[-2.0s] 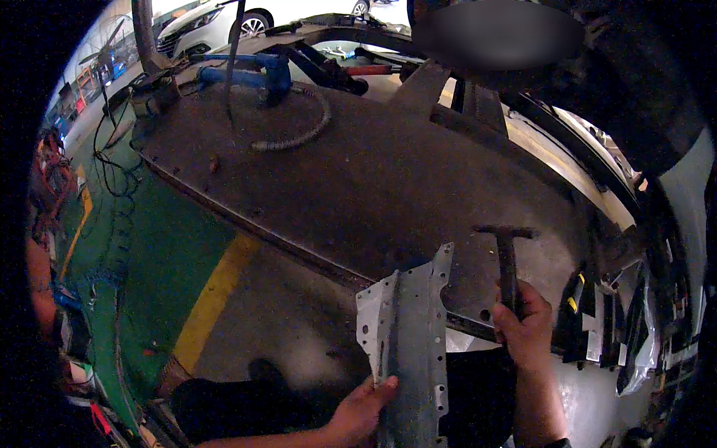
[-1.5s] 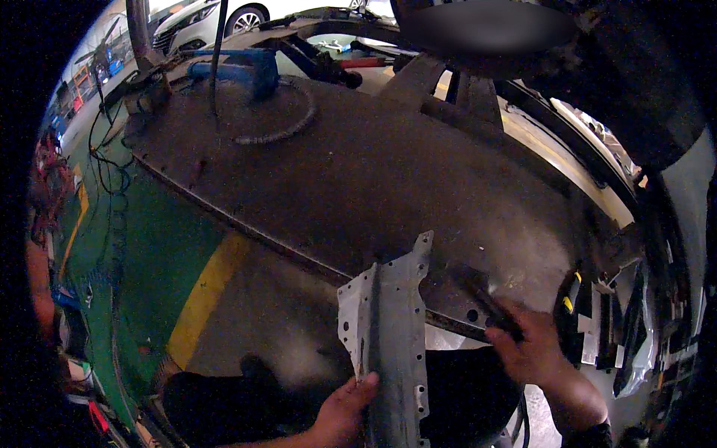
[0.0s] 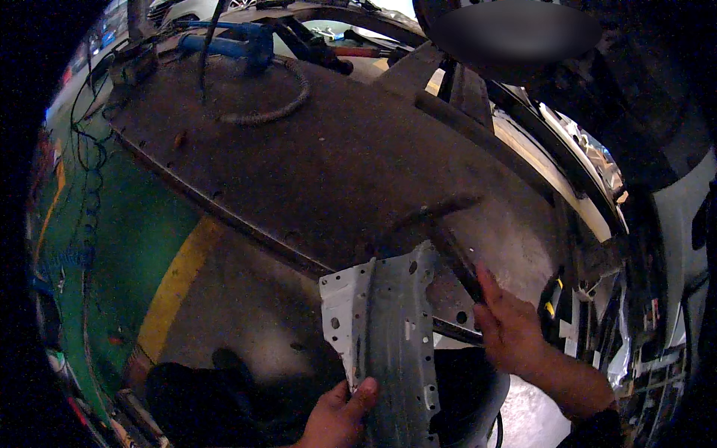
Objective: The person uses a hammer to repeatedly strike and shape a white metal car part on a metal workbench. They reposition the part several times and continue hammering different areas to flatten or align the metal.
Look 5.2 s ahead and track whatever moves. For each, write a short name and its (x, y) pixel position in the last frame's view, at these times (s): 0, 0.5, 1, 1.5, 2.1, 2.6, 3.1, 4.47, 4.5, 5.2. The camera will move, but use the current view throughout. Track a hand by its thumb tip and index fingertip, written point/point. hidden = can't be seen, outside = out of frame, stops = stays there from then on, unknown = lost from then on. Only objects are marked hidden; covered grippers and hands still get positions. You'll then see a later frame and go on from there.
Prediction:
white metal car panel: (394, 364) (393, 366) (395, 366) (397, 369) (391, 366) (376, 334) (393, 347) (291, 364) (286, 363) (311, 260)
dark metal hammer: (456, 252) (431, 280) (456, 259) (439, 279) (473, 241) (464, 250) (454, 260) stops
left hand: (372, 381)/(376, 386) (368, 381)/(374, 385) (368, 379)/(376, 383) (373, 380)/(377, 380) (352, 401)/(344, 376) (354, 400)/(351, 382) (356, 400)/(357, 388) (231, 355)/(228, 337) (228, 358)/(226, 339) (140, 314)/(132, 240)
right hand: (475, 316)/(468, 268) (471, 326)/(459, 284) (481, 320)/(473, 268) (473, 322)/(467, 281) (472, 271)/(482, 251) (458, 281)/(473, 265) (512, 295)/(457, 252) (478, 353)/(467, 328) (457, 360)/(451, 337) (436, 322)/(431, 339)

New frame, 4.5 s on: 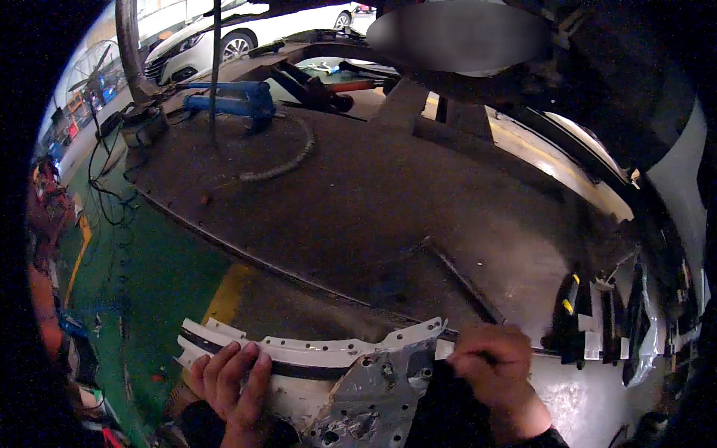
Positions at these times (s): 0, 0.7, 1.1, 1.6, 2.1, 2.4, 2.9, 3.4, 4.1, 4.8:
white metal car panel: (314, 376) (324, 293) (314, 312) (312, 312) (332, 322) (344, 317) (367, 295) (364, 302) (294, 352) (329, 364)
left hand: (266, 376)/(264, 360) (193, 344)/(179, 290) (182, 312)/(225, 276) (256, 355)/(261, 311) (301, 367)/(293, 317) (317, 370)/(301, 317) (268, 329)/(279, 298) (252, 334)/(257, 299) (179, 358)/(201, 306) (274, 353)/(289, 312)
right hand: (456, 364)/(452, 344) (439, 333)/(438, 348) (424, 330)/(423, 334) (454, 304)/(443, 290) (491, 298)/(484, 281) (491, 300)/(494, 282) (523, 285)/(518, 269) (518, 296)/(515, 277) (439, 338)/(445, 331) (351, 369)/(349, 367)

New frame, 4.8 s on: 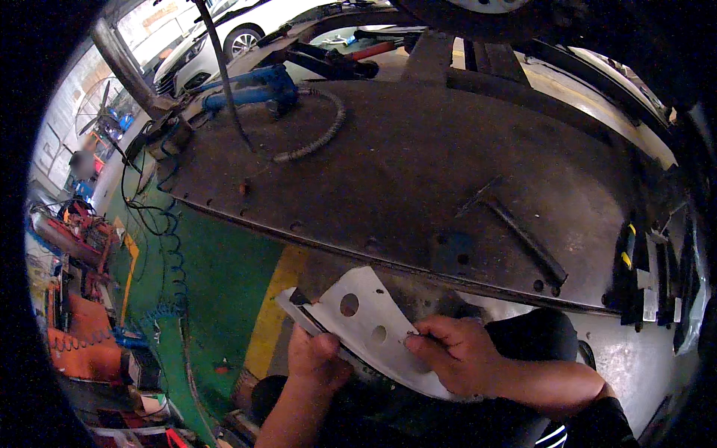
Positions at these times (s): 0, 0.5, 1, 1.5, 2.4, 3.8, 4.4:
white metal car panel: (387, 342) (384, 344) (396, 344) (411, 323) (419, 324) stops
left hand: (328, 337)/(341, 291) (375, 321)/(359, 280) (366, 312)/(371, 284) (389, 317)/(368, 273) (409, 361)/(411, 328) (377, 349)/(410, 331) (407, 357)/(409, 332)
right hand: (409, 344)/(409, 342) (404, 359)/(394, 329) (415, 337)/(399, 335) (439, 301)/(424, 294) (449, 281)/(423, 288) (456, 285)/(431, 288) (447, 296)/(426, 305)

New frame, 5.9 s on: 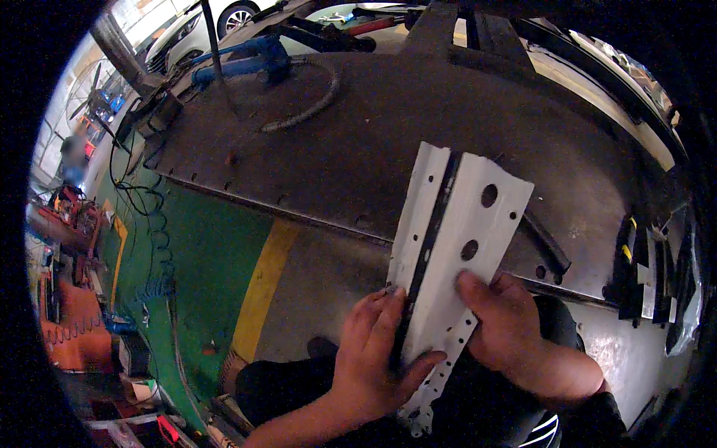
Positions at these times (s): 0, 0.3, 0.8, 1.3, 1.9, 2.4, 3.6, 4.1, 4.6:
white metal car panel: (443, 280) (327, 260) (301, 258) (345, 250) (484, 249) (480, 251) (397, 258) (408, 274) (443, 245)
left hand: (427, 351)/(400, 294) (362, 335)/(355, 293) (319, 331)/(355, 302) (348, 336)/(371, 301) (457, 375)/(432, 308) (456, 390)/(436, 335) (437, 369)/(385, 287) (396, 328)/(388, 281) (429, 301)/(416, 263)
right hand: (460, 282)/(438, 268) (401, 419)/(386, 329) (366, 416)/(373, 355) (373, 417)/(384, 341) (494, 296)/(458, 289) (494, 285)/(453, 274) (415, 369)/(415, 295) (497, 284)/(500, 239) (538, 240)/(551, 214)

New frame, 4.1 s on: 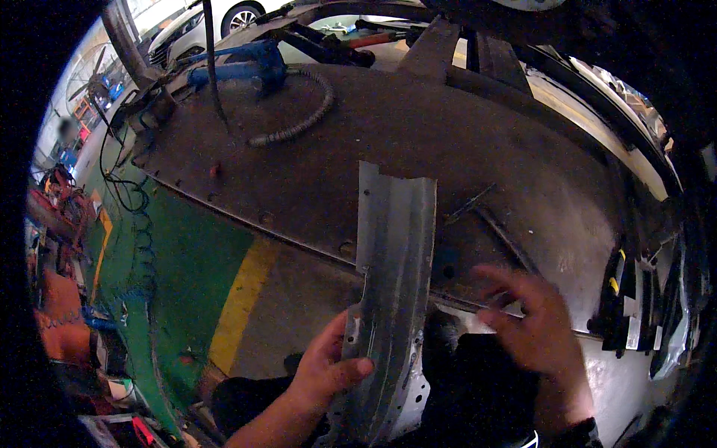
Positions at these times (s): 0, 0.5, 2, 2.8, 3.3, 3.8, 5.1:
white metal car panel: (390, 308) (428, 279) (409, 287) (427, 287) (423, 287) (432, 289) (440, 297)
dark metal hammer: (502, 236) (502, 236) (554, 207) (494, 290) (518, 279) (482, 287) (529, 252)
left hand: (374, 364)/(368, 312) (410, 340)/(398, 294) (378, 313)/(363, 307) (410, 296)/(416, 304) (409, 288)/(424, 304) (412, 286)/(420, 306) (428, 288)/(437, 310)
right hand: (482, 323)/(488, 276) (526, 274)/(541, 247) (562, 251)/(566, 244) (520, 344)/(517, 299) (521, 342)/(509, 303) (525, 341)/(516, 300) (541, 319)/(545, 273)

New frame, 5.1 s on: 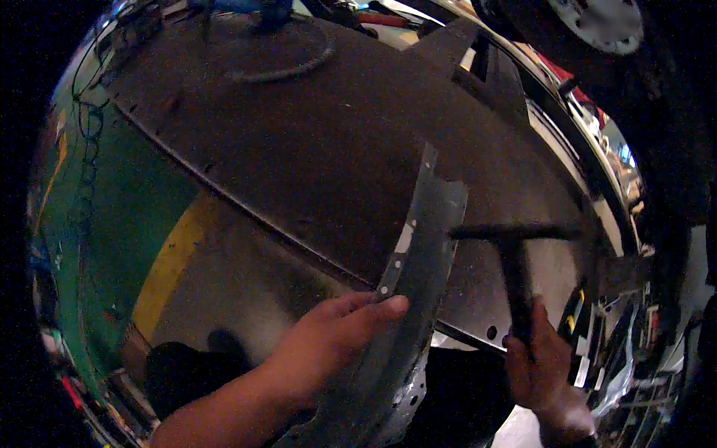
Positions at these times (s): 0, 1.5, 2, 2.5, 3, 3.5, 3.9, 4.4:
white metal car panel: (409, 308) (404, 303) (295, 215) (287, 233) (278, 214) (257, 222) (352, 232) (352, 263)
dark metal hammer: (516, 274) (467, 273) (524, 267) (541, 292) stops
left hand: (402, 297)/(397, 320) (395, 295)/(388, 315) (230, 429)/(277, 263) (227, 393)/(283, 257) (205, 305)/(273, 246) (177, 273)/(256, 237) (237, 370)/(329, 291) (308, 341)/(350, 316)
right hand: (509, 346)/(525, 299) (493, 338)/(493, 290) (524, 296)/(538, 275) (349, 398)/(415, 268) (274, 390)/(285, 297) (313, 406)/(334, 332) (396, 356)/(386, 319) (422, 385)/(402, 341)

